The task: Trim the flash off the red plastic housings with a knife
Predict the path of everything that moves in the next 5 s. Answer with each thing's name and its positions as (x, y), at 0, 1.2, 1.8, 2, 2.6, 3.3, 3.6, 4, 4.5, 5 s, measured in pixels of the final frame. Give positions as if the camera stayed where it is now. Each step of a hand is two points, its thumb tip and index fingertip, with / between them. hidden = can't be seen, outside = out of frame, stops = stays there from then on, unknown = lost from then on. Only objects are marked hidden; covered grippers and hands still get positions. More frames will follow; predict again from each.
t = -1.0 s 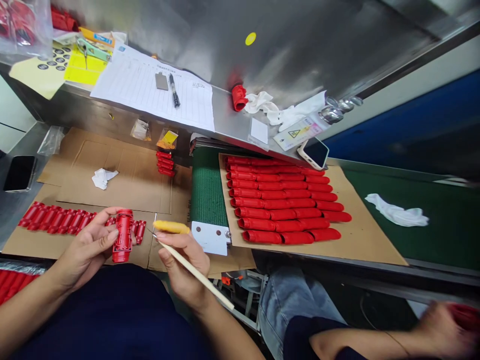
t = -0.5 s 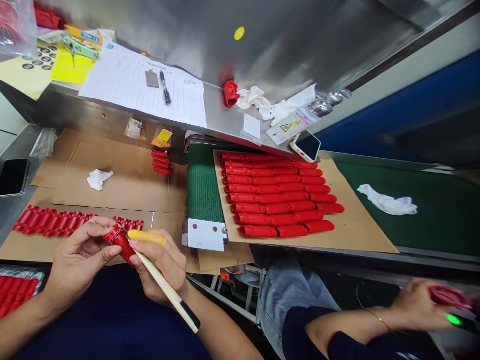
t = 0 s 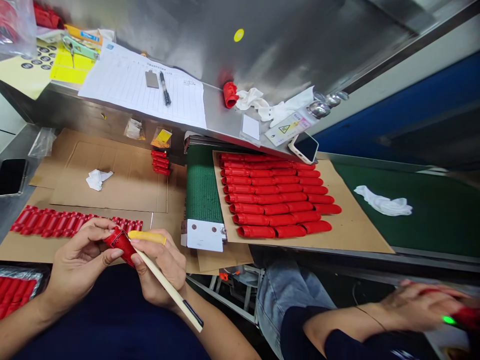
cream-handled utility knife: (168, 287) (181, 261) (180, 275) (175, 282) (198, 268) (173, 222) (154, 214) (136, 236) (99, 275) (112, 287)
red plastic housing: (123, 246) (124, 254) (122, 251) (122, 250) (120, 254) (122, 250) (99, 235) (78, 225) (64, 223) (72, 225)
left hand: (119, 247)/(113, 240) (121, 250)/(118, 240) (118, 246)/(113, 238) (118, 246)/(113, 238) (116, 239)/(113, 228) (122, 230)/(134, 234) (99, 221)/(112, 230) (70, 212)/(90, 204) (50, 212)/(65, 196) (61, 213)/(75, 203)
right hand: (136, 256)/(130, 244) (142, 244)/(137, 241) (139, 255)/(134, 246) (133, 258)/(130, 243) (205, 290)/(189, 289) (134, 228)/(142, 233) (114, 215)/(124, 224) (98, 221)/(95, 214) (76, 256)/(44, 236) (77, 256)/(66, 256)

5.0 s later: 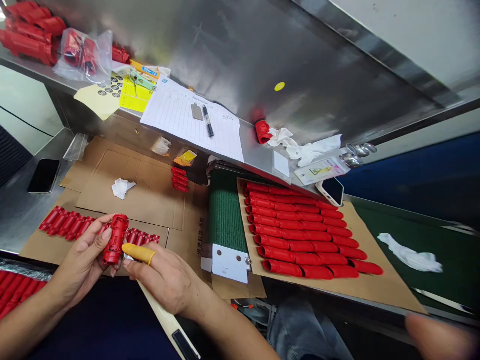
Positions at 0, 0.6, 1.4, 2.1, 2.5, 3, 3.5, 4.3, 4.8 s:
cream-handled utility knife: (165, 316) (196, 250) (221, 283) (213, 262) (200, 277) (199, 286) (201, 285) (208, 263) (184, 287)
red plastic housing: (115, 239) (26, 214) hidden hidden (44, 216) stops
red plastic housing: (180, 188) (180, 188) (170, 210) (155, 245) (143, 246) (141, 255) (135, 254) (136, 252) (128, 242)
left hand: (115, 229)/(116, 216) (44, 206)/(40, 204) unknown
right hand: (130, 276)/(117, 274) (170, 234)/(166, 232) (200, 256)/(188, 257) (185, 249)/(181, 252) (166, 253)/(166, 262) (161, 265)/(160, 274) (159, 268)/(151, 267) (178, 244)/(175, 257) (152, 265)/(149, 268)

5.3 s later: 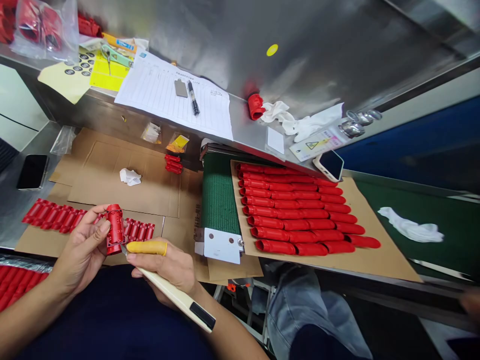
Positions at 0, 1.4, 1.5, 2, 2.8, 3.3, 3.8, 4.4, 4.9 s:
cream-handled utility knife: (171, 291) (173, 306) (183, 277) (165, 287) (172, 288) (167, 256) (174, 262) (183, 271) (177, 286)
red plastic housing: (115, 229) (124, 231) (113, 228) (106, 237) (108, 239) (115, 236) (107, 242) (114, 237) (116, 237)
left hand: (113, 220)/(111, 207) (123, 220)/(125, 214) (112, 225)/(108, 219) (106, 239)/(97, 232) (110, 239)/(97, 232) (108, 235)/(107, 233) (111, 242)/(107, 238) (115, 235)/(109, 233) (117, 237)/(110, 232)
right hand: (130, 273)/(123, 259) (124, 306)/(112, 297) (142, 267)/(135, 259) (136, 260)/(125, 251) (143, 263)/(133, 254) (149, 253)/(144, 246) unknown

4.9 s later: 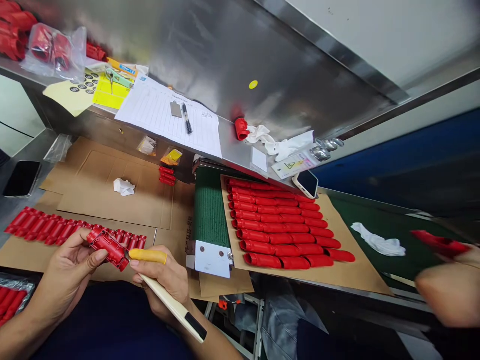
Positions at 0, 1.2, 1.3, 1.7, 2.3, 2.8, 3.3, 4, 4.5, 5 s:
cream-handled utility knife: (168, 299) (177, 312) (177, 314) (173, 311) (168, 308) (163, 310) (163, 314) (177, 281) (172, 308) (171, 296)
red plastic housing: (109, 248) (108, 254) (109, 254) (107, 254) (116, 260) (114, 259) (116, 260) (103, 258) (100, 257) (103, 253)
left hand: (110, 247)/(103, 242) (109, 251)/(99, 245) (109, 252)/(100, 245) (109, 253)/(100, 246) (119, 258)/(110, 254) (120, 264)/(111, 259) (122, 265)/(113, 260) (113, 269)/(111, 242) (116, 260)/(111, 248) (117, 254)/(110, 248)
right hand: (137, 275)/(129, 267) (139, 287)/(133, 277) (139, 286)/(133, 276) (136, 283)/(132, 277) (137, 282)/(131, 270) (131, 280)/(124, 268) (131, 281)/(124, 270) (137, 260)/(136, 258) (136, 276)/(130, 266) (136, 269)/(131, 260)

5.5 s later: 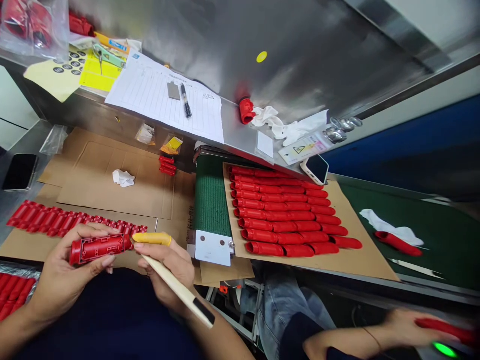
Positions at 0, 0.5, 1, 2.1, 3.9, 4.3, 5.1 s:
cream-handled utility knife: (175, 285) (167, 300) (166, 302) (176, 292) hidden (197, 257) (188, 235)
red plastic housing: (100, 249) (96, 253) (96, 255) (99, 240) (16, 207) hidden hidden
red plastic housing: (167, 172) (167, 172) (167, 172) (167, 172) (167, 172) (167, 172) (133, 234)
left hand: (116, 252)/(104, 238) (118, 257)/(104, 244) (118, 258)/(104, 247) (107, 246)/(104, 225) (23, 208)/(17, 204) (161, 178)/(160, 171) (140, 231)/(142, 222)

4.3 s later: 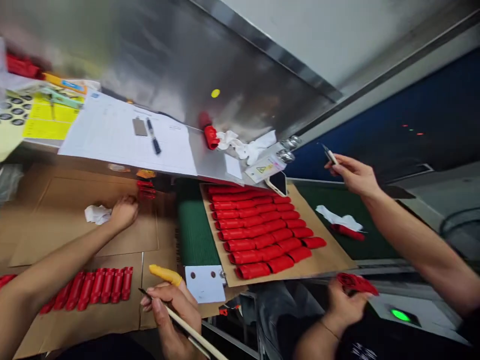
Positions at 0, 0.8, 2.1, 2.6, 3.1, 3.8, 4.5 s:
cream-handled utility knife: (184, 325) (171, 287) outside outside outside outside outside
red plastic housing: (147, 196) (112, 285) (78, 305) (77, 307) (78, 309) (76, 318) (86, 322)
left hand: (137, 208)/(135, 201) (113, 305)/(117, 284) (53, 334)/(58, 296) (52, 337)/(60, 297) (56, 339)/(61, 299) outside/(63, 359) outside/(59, 334)
right hand: (147, 304)/(151, 279) (133, 287)/(136, 291) outside outside outside outside (101, 354)/(91, 350)

